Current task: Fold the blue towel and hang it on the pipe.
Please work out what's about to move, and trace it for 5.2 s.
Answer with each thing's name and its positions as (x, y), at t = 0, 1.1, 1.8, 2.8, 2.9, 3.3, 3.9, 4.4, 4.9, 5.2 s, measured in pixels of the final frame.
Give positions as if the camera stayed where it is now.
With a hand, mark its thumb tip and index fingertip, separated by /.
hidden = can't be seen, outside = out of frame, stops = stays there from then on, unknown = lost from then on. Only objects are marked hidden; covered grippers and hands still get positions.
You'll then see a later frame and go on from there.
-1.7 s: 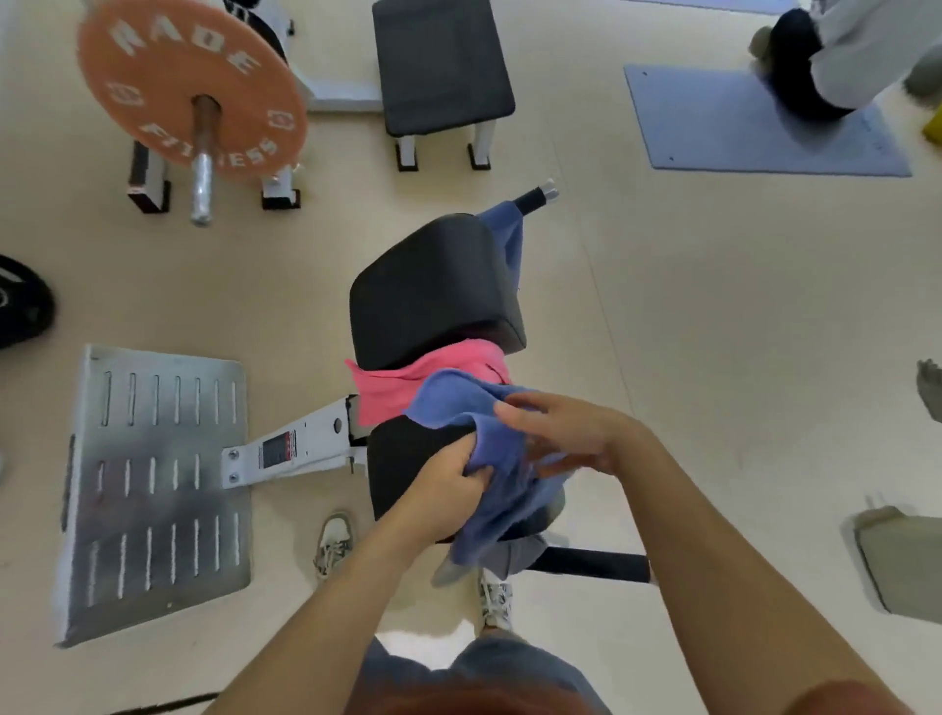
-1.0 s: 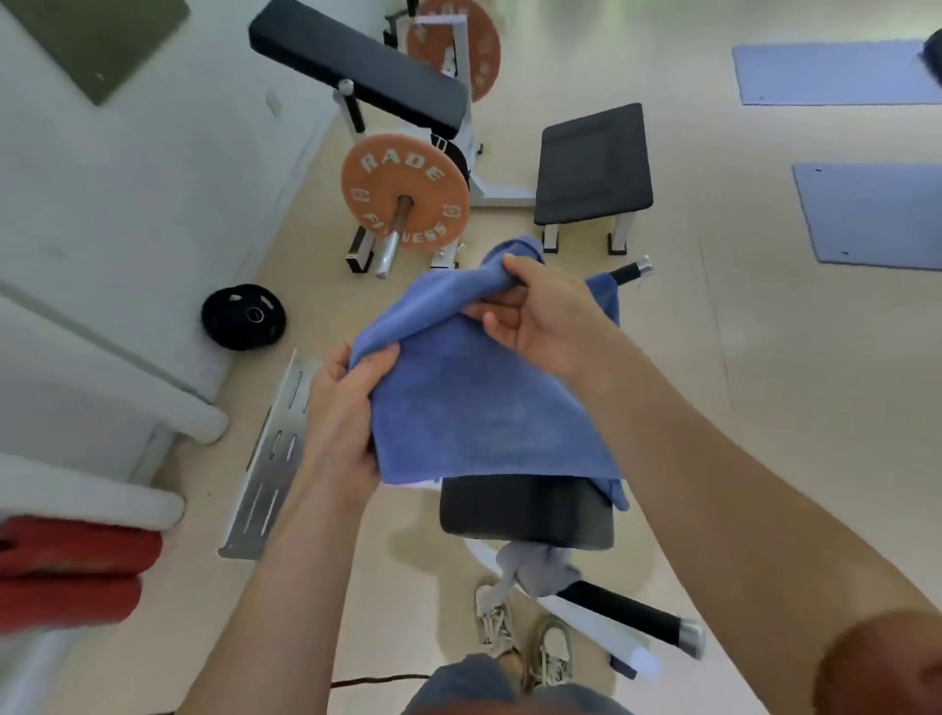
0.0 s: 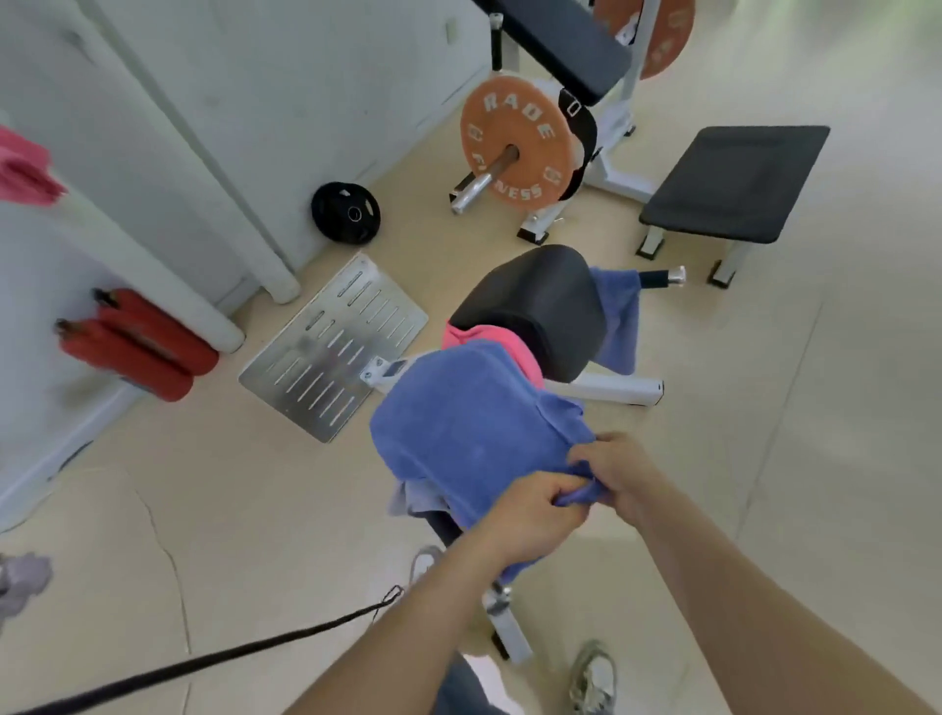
blue towel: (478, 435) (454, 307) (363, 163) (399, 90) (402, 133) (493, 308) (497, 319) (494, 302) (454, 219) (451, 170)
left hand: (584, 504)/(562, 520) (430, 257)/(433, 275) (328, 185)/(328, 169) (308, 169)/(320, 161) (362, 229)/(369, 222) (471, 399)/(466, 401) (428, 406)/(418, 404) (436, 372)/(437, 374) (436, 226)/(432, 195) (423, 173)/(406, 121)
right hand: (566, 468)/(574, 465) (453, 194)/(446, 194) (356, 114)/(338, 125) (441, 25)/(475, 24) (464, 86)/(495, 93) (563, 265)/(547, 260) (571, 256)/(581, 271) (522, 245)/(522, 236) (447, 200)/(421, 200) (419, 142)/(398, 156)

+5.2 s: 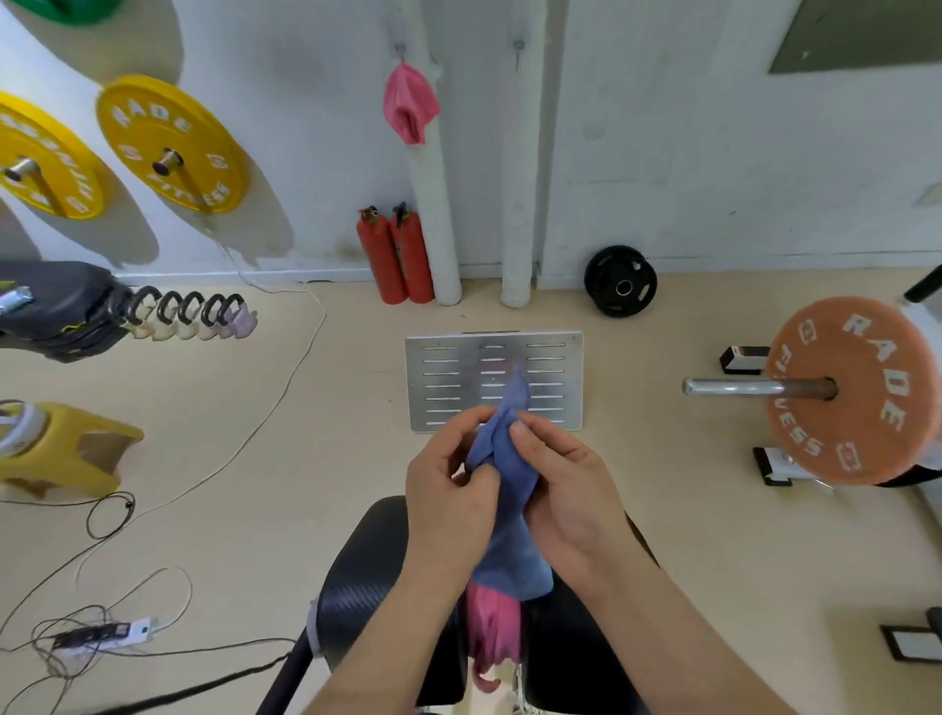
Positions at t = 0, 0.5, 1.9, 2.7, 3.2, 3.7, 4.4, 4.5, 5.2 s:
blue towel: (508, 494) (510, 482) (506, 496) (520, 497) (479, 444) (517, 447) (545, 504) (555, 562) (547, 567)
left hand: (486, 461)/(509, 410) (479, 397)/(484, 340) (521, 393)/(531, 374) (523, 382)/(528, 367) (354, 335)/(359, 331) (378, 395)/(392, 386) (435, 550)/(437, 555) (443, 578)/(442, 593) (428, 602)/(425, 611)
right hand: (511, 433)/(491, 417) (526, 423)/(517, 384) (518, 381)/(512, 366) (518, 389)/(514, 378) (636, 455)/(605, 450) (645, 383)/(632, 376) (690, 562)/(653, 548) (670, 607)/(655, 612) (636, 629)/(633, 619)

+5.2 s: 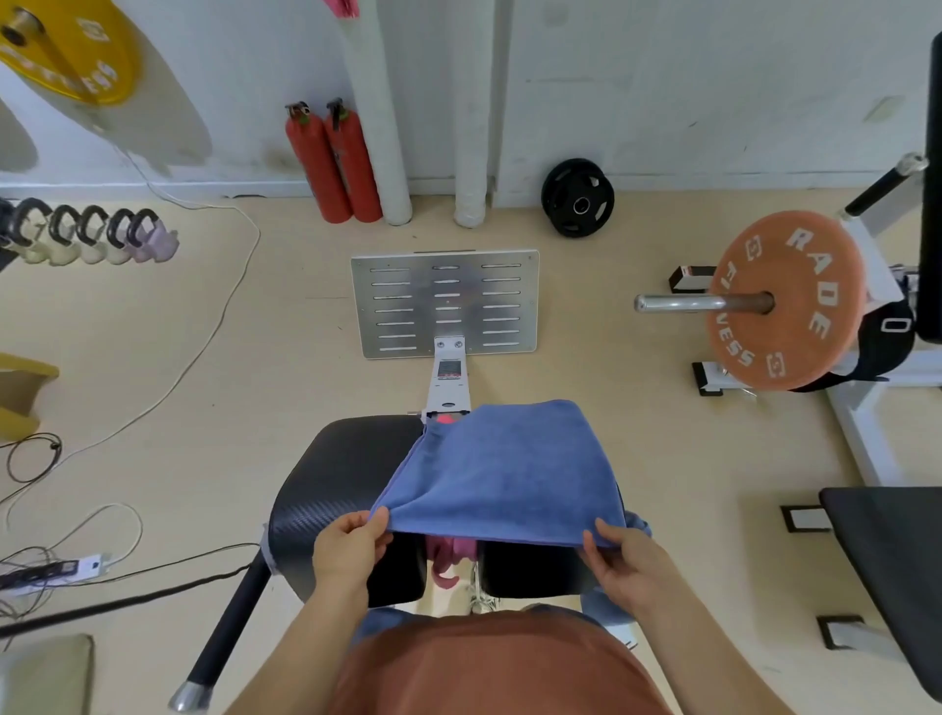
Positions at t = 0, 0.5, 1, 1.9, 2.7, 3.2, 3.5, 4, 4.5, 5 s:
blue towel: (503, 475) (512, 460) (519, 443) (483, 416) (477, 414) (475, 404) (472, 373) (445, 438) (440, 472) (444, 475)
left hand: (386, 515)/(383, 523) (400, 494)/(401, 478) (462, 413)/(477, 405) (469, 373)/(469, 360) (490, 360)/(492, 347) (481, 410)/(479, 378) (433, 417)/(402, 420) (309, 484)/(325, 471) (334, 508)/(338, 502) (320, 536)/(328, 521)
right hand: (586, 523)/(583, 515) (615, 460)/(602, 472) (533, 383)/(524, 380) (515, 366)/(498, 376) (494, 373)/(465, 287) (468, 331)/(451, 328) (537, 266)/(515, 260) (577, 428)/(550, 422) (525, 493)/(551, 487) (572, 517)/(562, 496)

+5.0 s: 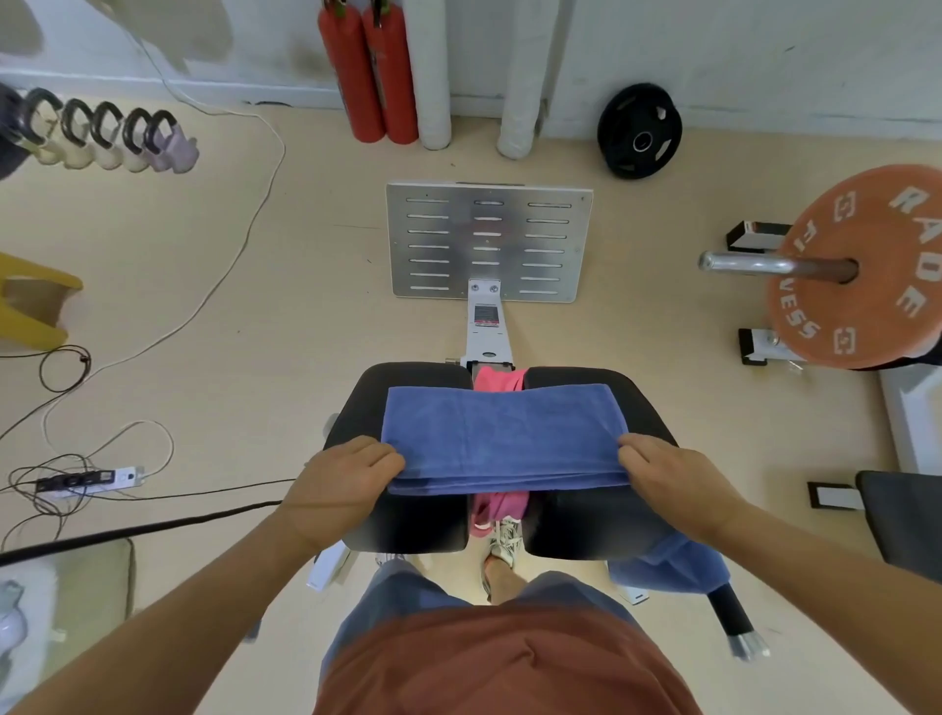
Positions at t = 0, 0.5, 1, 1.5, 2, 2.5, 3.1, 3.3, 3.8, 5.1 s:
blue towel: (505, 438) (507, 439) (508, 440) (512, 443) (514, 453) (522, 464) (562, 411) (579, 407) (576, 416) (446, 339)
left hand: (372, 489)/(383, 476) (400, 461)/(393, 482) (403, 466)/(393, 480) (410, 464)/(405, 464) (406, 474)/(409, 458) (409, 485)/(430, 435) (515, 357)/(530, 338) (548, 347)/(547, 359) (613, 346)/(527, 341) (432, 56)/(472, 166)
right hand: (638, 494)/(632, 472) (617, 452)/(630, 483) (615, 449)/(631, 465) (620, 442)/(623, 440) (631, 450)/(629, 448) (641, 430)/(635, 423) (560, 334)/(564, 328) (580, 326)/(575, 357) (615, 306)/(563, 335) (584, 371)/(601, 336)

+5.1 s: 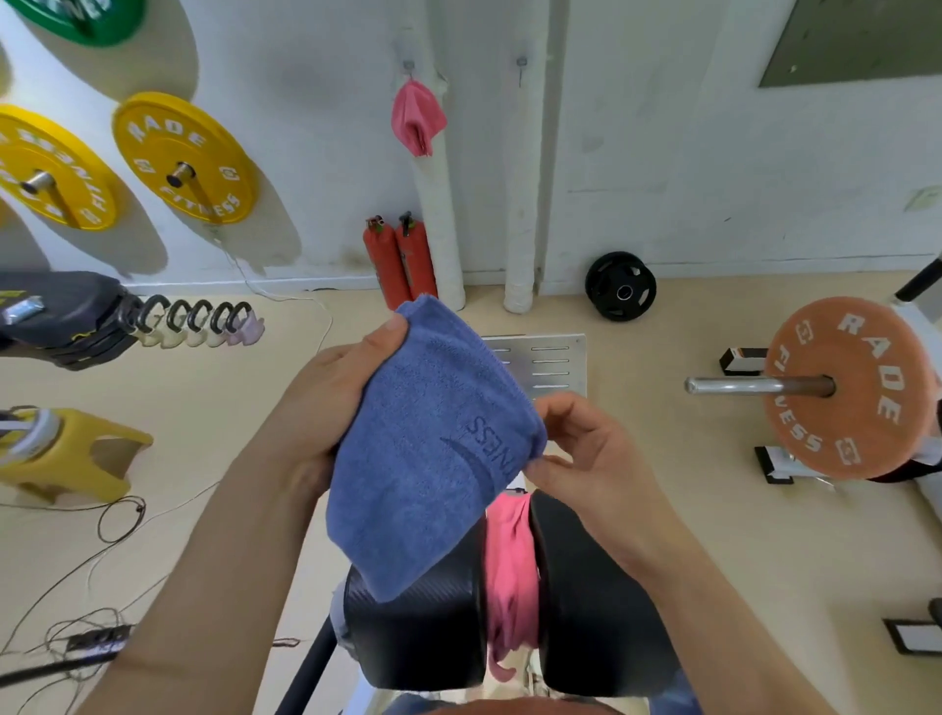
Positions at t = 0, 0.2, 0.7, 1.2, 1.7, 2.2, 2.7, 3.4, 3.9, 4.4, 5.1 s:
blue towel: (427, 442) (432, 460) (310, 562) (49, 601) outside outside outside (26, 136) outside outside outside
left hand: (412, 315)/(436, 353) (416, 326)/(445, 379) (171, 555)/(248, 517) outside (19, 490)/outside outside outside outside outside outside outside
right hand: (519, 462)/(516, 436) (533, 455)/(514, 425) (366, 570)/(372, 528) (199, 610)/(153, 612) outside outside outside (25, 48)/(31, 85) outside outside outside

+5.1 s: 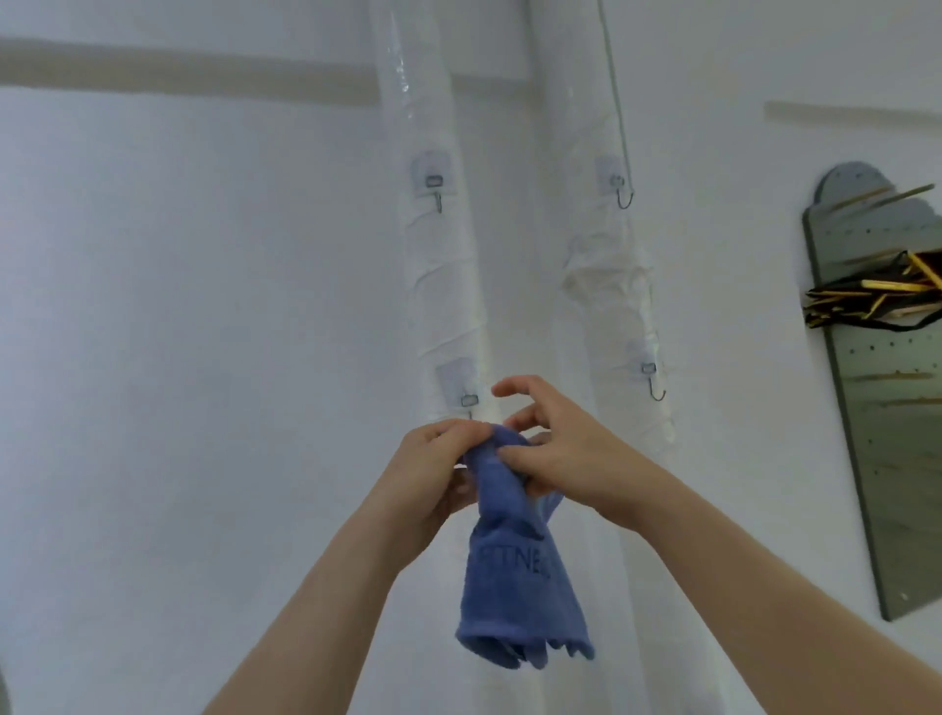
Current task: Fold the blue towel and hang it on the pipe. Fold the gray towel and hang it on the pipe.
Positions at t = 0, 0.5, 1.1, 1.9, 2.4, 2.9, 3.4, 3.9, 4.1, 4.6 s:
blue towel: (515, 553) (480, 487) (467, 463) (484, 504) (488, 484) (488, 484) hidden hidden hidden hidden
left hand: (488, 436)/(518, 441) (469, 415)/(471, 422) (449, 406)/(457, 402) (484, 488)/(472, 439) (487, 477)/(506, 469) outside unknown
right hand: (499, 451)/(488, 392) (490, 401)/(495, 415) (485, 395)/(494, 397) (484, 456)/(471, 440) (537, 477)/(520, 475) outside unknown

